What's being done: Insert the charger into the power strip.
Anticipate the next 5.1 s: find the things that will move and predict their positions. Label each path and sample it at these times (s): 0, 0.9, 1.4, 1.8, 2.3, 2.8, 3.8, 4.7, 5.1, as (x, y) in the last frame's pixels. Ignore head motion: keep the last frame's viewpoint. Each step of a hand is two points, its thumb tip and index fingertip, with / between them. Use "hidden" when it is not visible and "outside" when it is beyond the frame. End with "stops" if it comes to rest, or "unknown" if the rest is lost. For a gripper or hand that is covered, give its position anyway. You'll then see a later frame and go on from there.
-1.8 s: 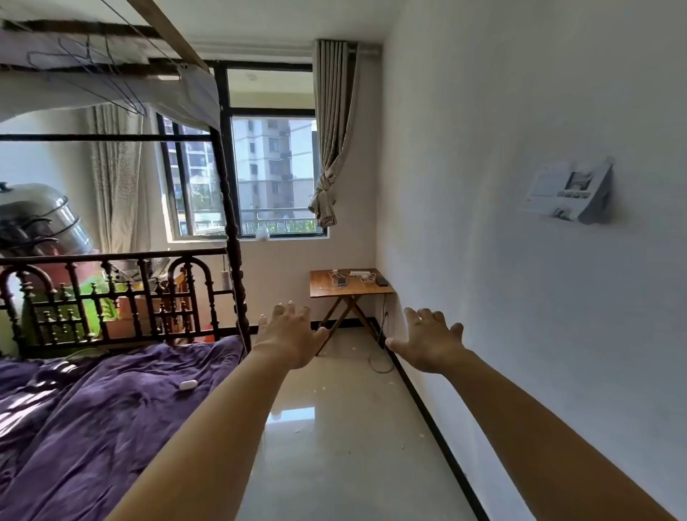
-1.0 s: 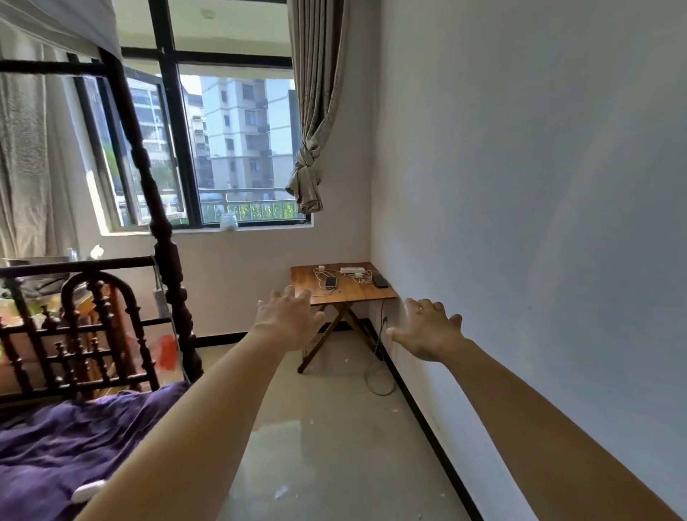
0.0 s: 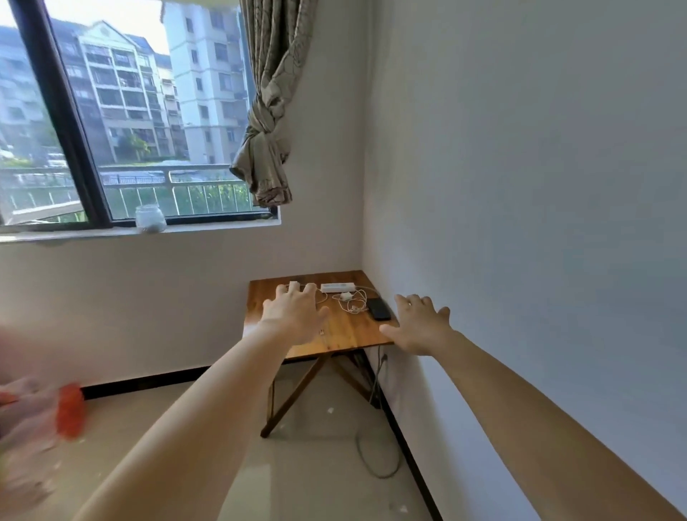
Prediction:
white charger plug: (347, 297) (347, 297) (347, 297) (347, 297) (346, 295) (348, 282) (341, 278) stops
left hand: (324, 305)/(314, 282) (334, 247)/(328, 241) (329, 262)/(325, 260) (331, 291)/(329, 288) (340, 292)/(339, 290) (337, 290)/(334, 281) (335, 289)/(335, 281) (335, 288)/(334, 281) (334, 289)/(331, 292)
right hand: (383, 322)/(397, 293) (357, 253)/(365, 243) (350, 267)/(356, 262) (345, 289)/(348, 287) (346, 293)/(346, 288) (346, 280)/(348, 278) (337, 275)/(343, 274) (336, 277)/(344, 279) (348, 274)/(349, 271)

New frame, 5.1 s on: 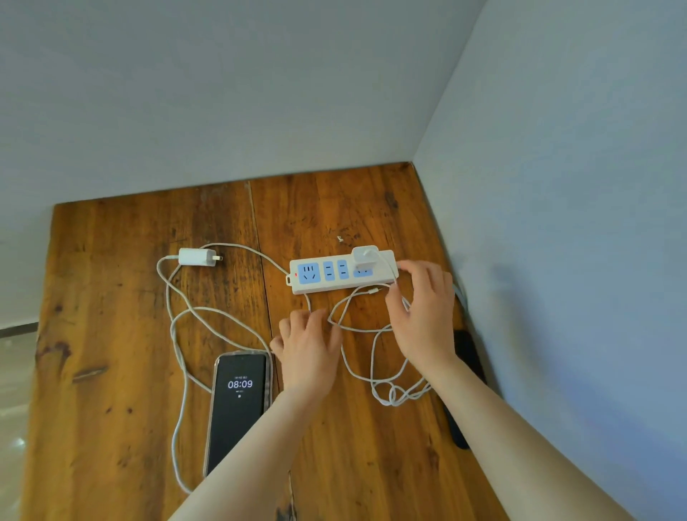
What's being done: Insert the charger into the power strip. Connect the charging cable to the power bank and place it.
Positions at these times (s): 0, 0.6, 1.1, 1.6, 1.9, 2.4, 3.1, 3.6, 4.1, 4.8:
black phone: (466, 376) (466, 376) (466, 376) (484, 399) (487, 397) (509, 426) (552, 442) (495, 457) (482, 430) (478, 427)
white charging cable: (384, 376) (385, 367) (417, 390) (411, 421) (412, 420) (455, 480) outside outside outside outside
left hand: (335, 320)/(324, 307) (354, 340)/(365, 329) (399, 399)/(408, 387) (473, 413)/(436, 399) (483, 414)/(432, 391) (480, 412)/(464, 397) (506, 409)/(466, 379) (457, 419)/(434, 398) (462, 412)/(419, 375) (456, 410)/(422, 379)
right hand: (392, 282)/(398, 262) (392, 347)/(392, 338) (491, 373)/(477, 369) (555, 450)/(521, 456) (569, 477)/(540, 491) (599, 510)/(583, 509) outside (614, 513)/outside (593, 494)/(542, 506) (559, 463)/(527, 482)

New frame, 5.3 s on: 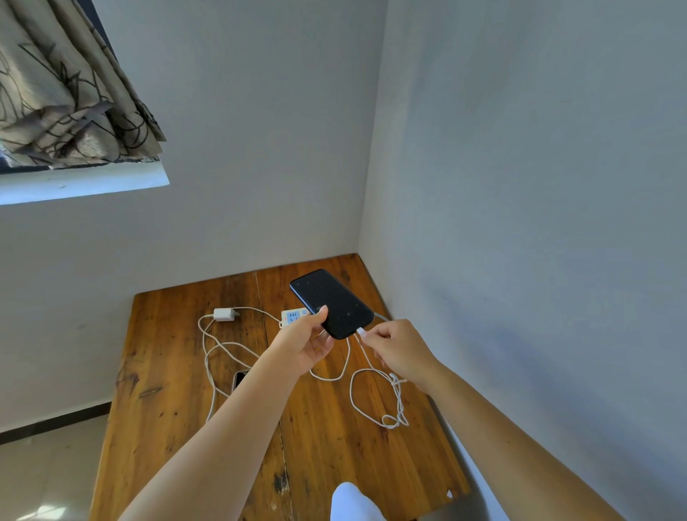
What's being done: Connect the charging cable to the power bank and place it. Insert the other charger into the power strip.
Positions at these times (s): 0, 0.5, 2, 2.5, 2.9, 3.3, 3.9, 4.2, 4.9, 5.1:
black phone: (332, 304) (330, 303) (332, 301) (344, 308) (378, 355) (390, 382) (383, 379) stops
white charging cable: (377, 393) (376, 393) (376, 391) (376, 390) (392, 414) (392, 425) (359, 375) (337, 355) stops
left hand: (332, 310)/(320, 314) (325, 315)/(317, 312) (325, 310)/(320, 308) (338, 320)/(333, 315) (376, 365)/(373, 359) (388, 392)/(382, 387) (365, 390)/(370, 391) (295, 377)/(294, 369) (268, 373)/(252, 348) (268, 370)/(252, 348)
right hand: (362, 330)/(363, 348) (360, 331)/(356, 343) (359, 335)/(358, 348) (380, 356)/(377, 359) (414, 409)/(419, 424) (419, 431)/(420, 443) (404, 414)/(402, 410) (338, 385)/(334, 386) (234, 315)/(235, 299) (222, 316)/(223, 304)

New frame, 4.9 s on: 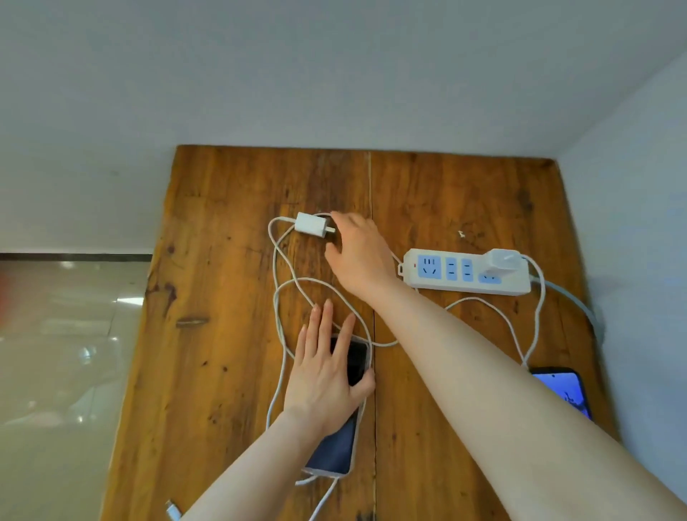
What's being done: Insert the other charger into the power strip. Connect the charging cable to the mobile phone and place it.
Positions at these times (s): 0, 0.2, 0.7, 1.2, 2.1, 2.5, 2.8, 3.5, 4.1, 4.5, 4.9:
white charger plug: (311, 224) (308, 225) (430, 227) (455, 245) (444, 253) (440, 253) (440, 252) (447, 282) stops
phone in clear case: (339, 414) (339, 414) (339, 414) (339, 414) (339, 414) (339, 414) (339, 414) (339, 414) (333, 422) (337, 422) (313, 481)
white charging cable: (292, 283) (292, 283) (292, 283) (292, 283) (292, 283) (292, 283) (292, 283) (292, 283) (297, 492) (354, 459) (403, 456)
left hand: (374, 361)/(351, 305) (376, 358)/(351, 304) (373, 367)/(356, 318) (405, 324)/(407, 268) (406, 320)/(416, 266) (405, 322)/(414, 268) (404, 324)/(415, 268) (336, 452)/(313, 394) (329, 438)/(295, 397) (330, 424)/(317, 423) (301, 482)/(284, 466)
right hand: (330, 236)/(334, 205) (309, 228)/(312, 204) (415, 238)/(434, 224) (441, 248)/(453, 222) (437, 257)/(434, 229) (431, 251)/(427, 235) (432, 250)/(428, 232) (406, 461)/(408, 424) outside/(304, 520) outside outside

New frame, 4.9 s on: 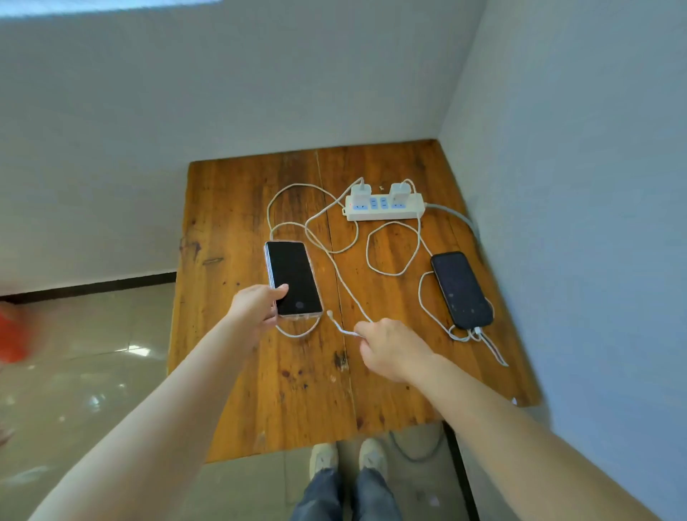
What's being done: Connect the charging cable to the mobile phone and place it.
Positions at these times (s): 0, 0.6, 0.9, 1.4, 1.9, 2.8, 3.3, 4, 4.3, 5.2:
phone in clear case: (293, 278) (282, 219) (278, 195) (291, 180) (295, 179) (295, 198) (313, 218) (325, 229) stops
white charging cable: (354, 303) (384, 305) (378, 288) (378, 294) (370, 270) (378, 290) (384, 314) (386, 327) stops
left hand: (288, 288)/(279, 291) (281, 237)/(267, 237) (278, 211)/(261, 211) (288, 193)/(273, 197) (299, 190)/(282, 193) (296, 214)/(289, 217) (295, 242)/(308, 232) (309, 253)/(322, 238) stops
right hand: (360, 335)/(361, 348) (410, 245)/(387, 258) (394, 181)/(371, 217) (364, 197)/(354, 232) (347, 207)/(344, 218) (337, 240)/(340, 269) (348, 279)/(344, 289) (358, 296)/(356, 309) stops

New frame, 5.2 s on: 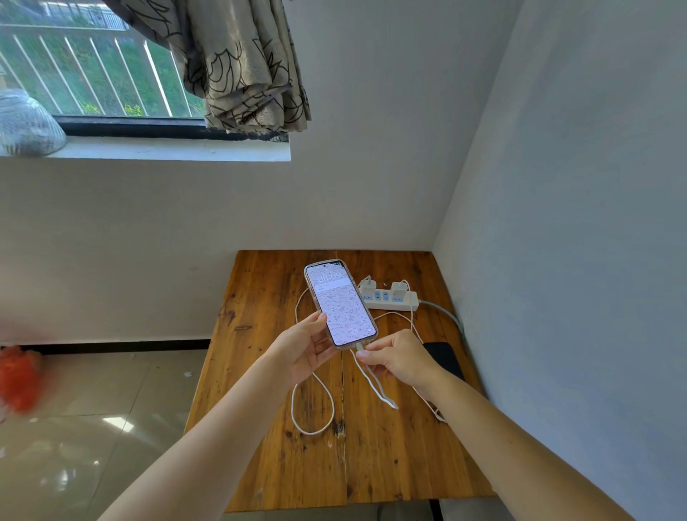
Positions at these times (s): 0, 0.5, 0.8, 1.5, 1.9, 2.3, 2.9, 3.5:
phone in clear case: (340, 303) (340, 305) (340, 306) (339, 304) (340, 311) (333, 320) (330, 372) (339, 375)
white charging cable: (378, 391) (377, 394) (378, 394) (378, 392) (376, 397) (373, 401) (357, 375) (374, 389)
left hand: (328, 318)/(337, 311) (328, 320)/(337, 314) (328, 320)/(337, 315) (328, 319)/(339, 313) (330, 326)/(339, 320) (323, 335)/(332, 329) (321, 382)/(326, 381) (327, 379)/(325, 381)
right hand: (358, 350)/(356, 359) (358, 353)/(356, 361) (359, 355)/(355, 361) (359, 354)/(357, 359) (358, 359)/(355, 364) (352, 366)/(351, 368) (340, 418)/(341, 416) (351, 418)/(351, 418)

